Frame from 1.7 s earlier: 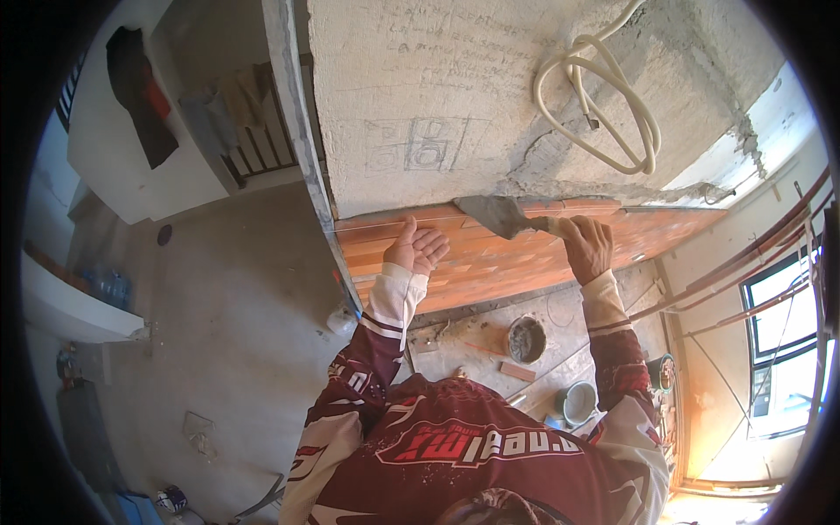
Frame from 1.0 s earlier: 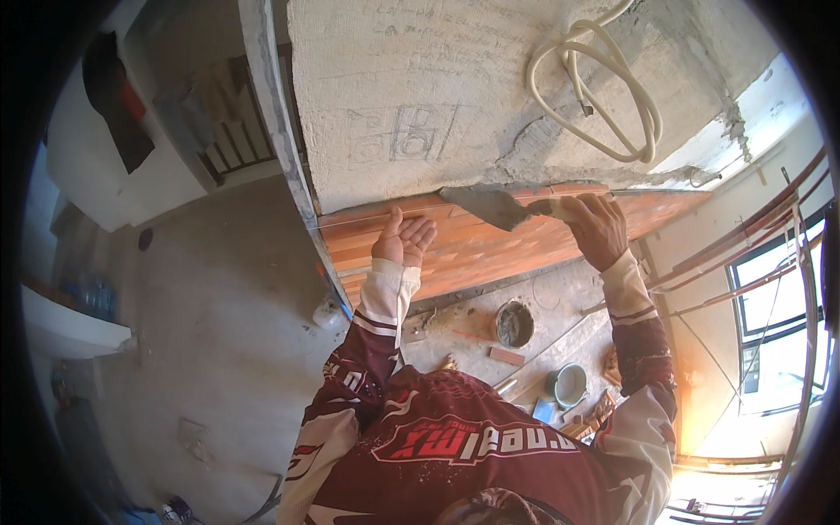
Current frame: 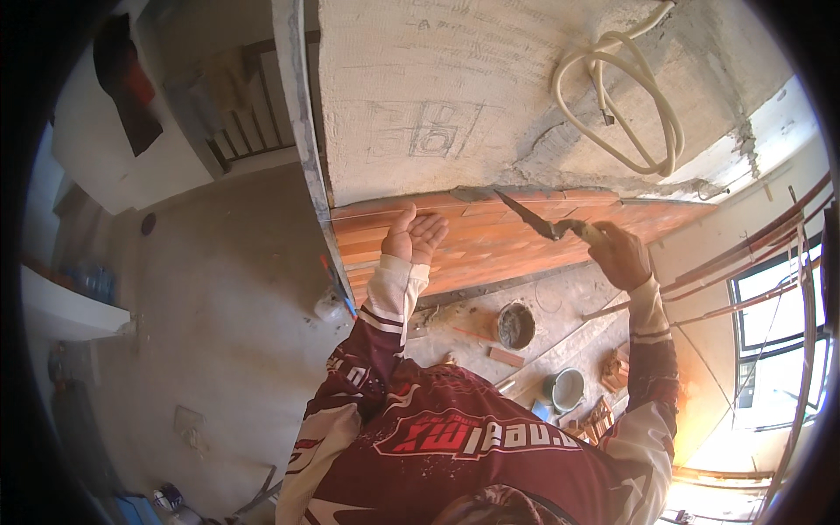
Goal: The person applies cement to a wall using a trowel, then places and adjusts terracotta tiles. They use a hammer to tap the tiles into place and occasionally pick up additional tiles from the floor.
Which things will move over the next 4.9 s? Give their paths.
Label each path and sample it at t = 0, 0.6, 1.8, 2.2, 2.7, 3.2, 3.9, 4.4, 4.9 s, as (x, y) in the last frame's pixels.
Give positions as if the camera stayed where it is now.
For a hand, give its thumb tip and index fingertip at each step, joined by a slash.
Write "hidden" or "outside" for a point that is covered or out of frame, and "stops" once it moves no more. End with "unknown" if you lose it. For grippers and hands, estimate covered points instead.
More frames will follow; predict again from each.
pointed steel trowel with pale handle: (541, 226) (530, 229) (538, 224) (535, 224) (492, 230) (543, 234) (476, 236) (494, 232) (461, 233)
left hand: (409, 203)/(426, 216) (412, 205)/(429, 216) (407, 222)/(415, 221) (397, 226)/(409, 222) stops
right hand: (595, 247)/(597, 228) (562, 267)/(559, 281) (565, 269)/(562, 275) (564, 271)/(561, 272) (525, 278)/(520, 276) (561, 282)/(556, 284) (509, 287)/(504, 284) (525, 282)/(520, 284) (498, 282)/(495, 288)

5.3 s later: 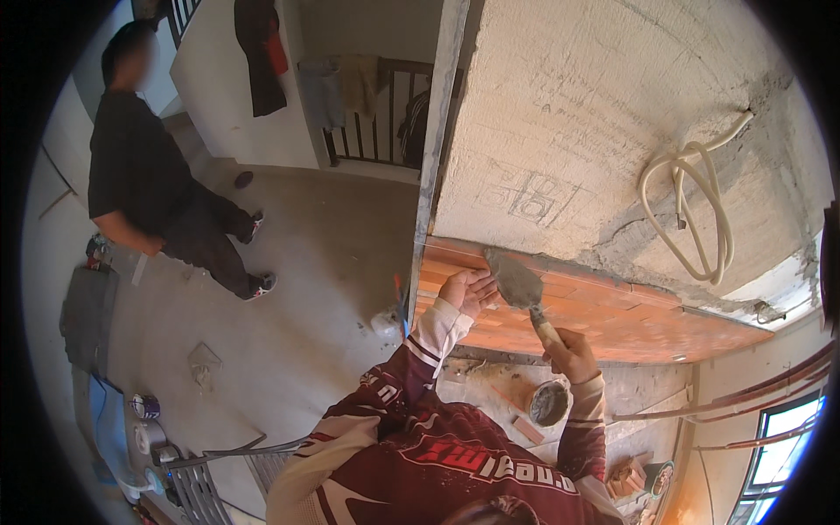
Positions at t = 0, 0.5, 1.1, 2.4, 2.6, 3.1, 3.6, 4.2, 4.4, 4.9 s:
pointed steel trowel with pale handle: (524, 290) (491, 278) (588, 310) (575, 312) (608, 319) (642, 327) (630, 326) (638, 336) (644, 343) (648, 321)
left hand: (475, 274)/(487, 271) (469, 267)/(481, 264) (460, 271)/(473, 267) (458, 270)/(470, 265) (455, 266)/(466, 263) (452, 263)/(465, 262) (456, 265)/(469, 265) stops
right hand: (549, 338)/(545, 346) (520, 326)/(513, 330) (595, 360)/(581, 365) (575, 361)/(560, 364) (606, 364)/(593, 366) (631, 370)/(621, 374) (637, 370)/(650, 360) (653, 384)/(662, 367) (654, 389)/(669, 372) (658, 360)/(651, 371)

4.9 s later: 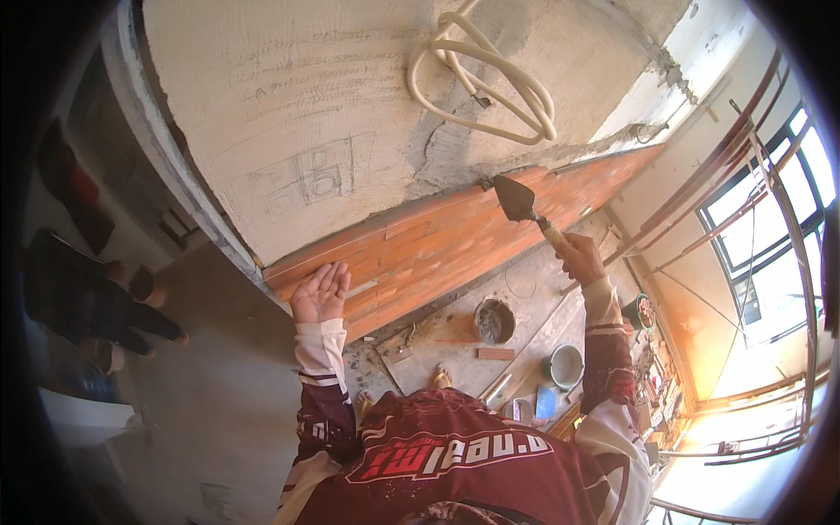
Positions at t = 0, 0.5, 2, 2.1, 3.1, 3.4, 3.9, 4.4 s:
pointed steel trowel with pale handle: (521, 206) (512, 211) (510, 214) (509, 214) (519, 205) (513, 209) (505, 216) (495, 222)
right hand: (554, 235)/(555, 247) (541, 251)/(534, 261) (550, 237)/(548, 215) (549, 239)/(546, 217) (547, 239)/(544, 259) (536, 245)/(533, 266) (524, 259)/(515, 268) (517, 264)/(508, 273)

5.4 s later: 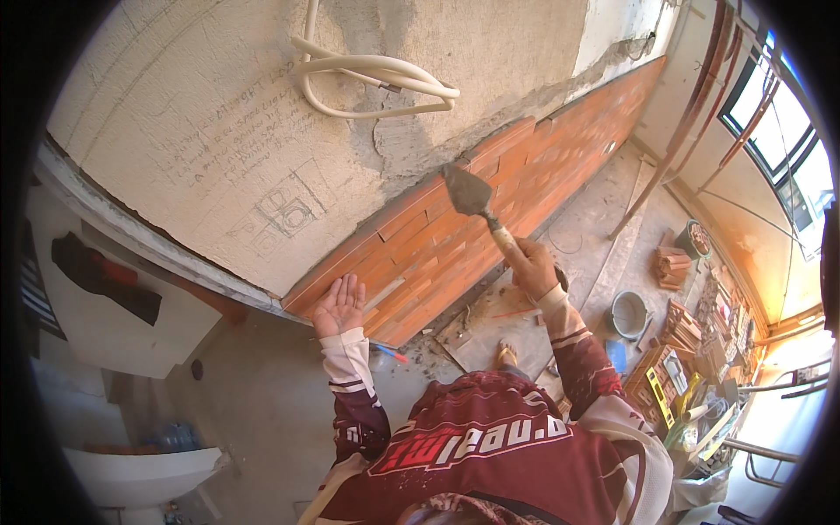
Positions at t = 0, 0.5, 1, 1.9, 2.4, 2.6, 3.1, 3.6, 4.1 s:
pointed steel trowel with pale handle: (474, 198) (440, 221) (485, 227) (569, 153) (555, 148) (555, 147) (570, 156) (557, 150) (565, 144)
left hand: (330, 289)/(339, 277) (331, 289)/(340, 276) (337, 304)/(345, 289) (460, 278)/(462, 273) (488, 274)/(492, 268) (493, 262)/(499, 256) (494, 250)/(498, 246) (487, 245)/(492, 241) (488, 244)/(493, 240)
right hand: (506, 244)/(504, 252) (473, 269)/(472, 273) (509, 279)/(500, 288) (596, 185)/(599, 168) (588, 177)/(586, 165) (590, 178)/(582, 165) (604, 185)/(599, 177) (590, 178)/(581, 185) (596, 173)/(586, 180)

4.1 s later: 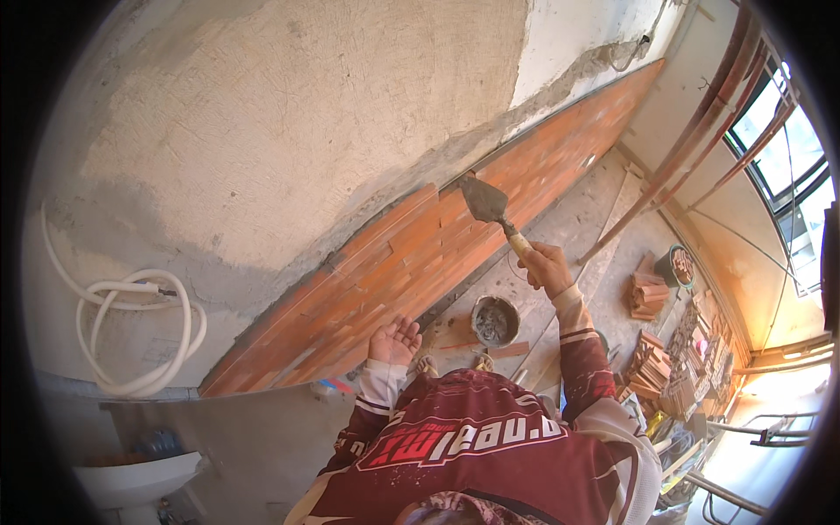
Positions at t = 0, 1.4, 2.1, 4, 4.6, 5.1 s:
pointed steel trowel with pale handle: (491, 206) (532, 224) (507, 363) hidden (524, 298) hidden
long rectangular terracotta tile: (508, 350) (508, 350) (508, 350) (551, 327) (529, 255) (514, 205)
left hand: (391, 324)/(399, 317) (397, 336)/(406, 330) (397, 358)/(404, 360) (522, 311)/(514, 300) (497, 238)/(492, 240) (478, 228)/(469, 224)
right hand: (526, 249)/(516, 252) (545, 271)/(544, 269) (504, 373)/(496, 378) (581, 343)/(554, 340) (564, 256)/(555, 259) (548, 180)/(542, 178)

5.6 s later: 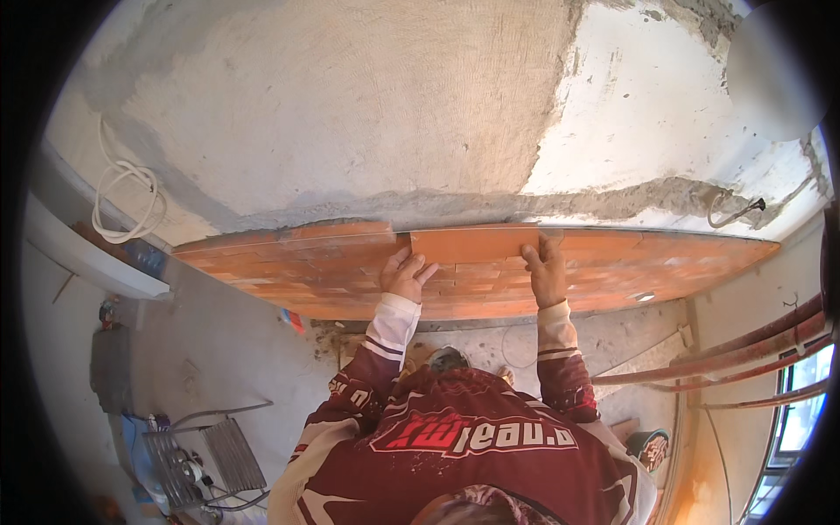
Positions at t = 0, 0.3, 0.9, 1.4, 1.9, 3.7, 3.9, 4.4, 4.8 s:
long rectangular terracotta tile: (475, 244) (470, 238) (460, 231) stops
left hand: (418, 254)/(416, 244) (412, 251)/(411, 245) (401, 245)/(403, 242) (399, 242)/(403, 240) (397, 244)/(400, 242) (390, 245)/(392, 243) stops
right hand: (527, 246)/(530, 232) (527, 242)/(533, 227) (516, 235)/(520, 236) stops

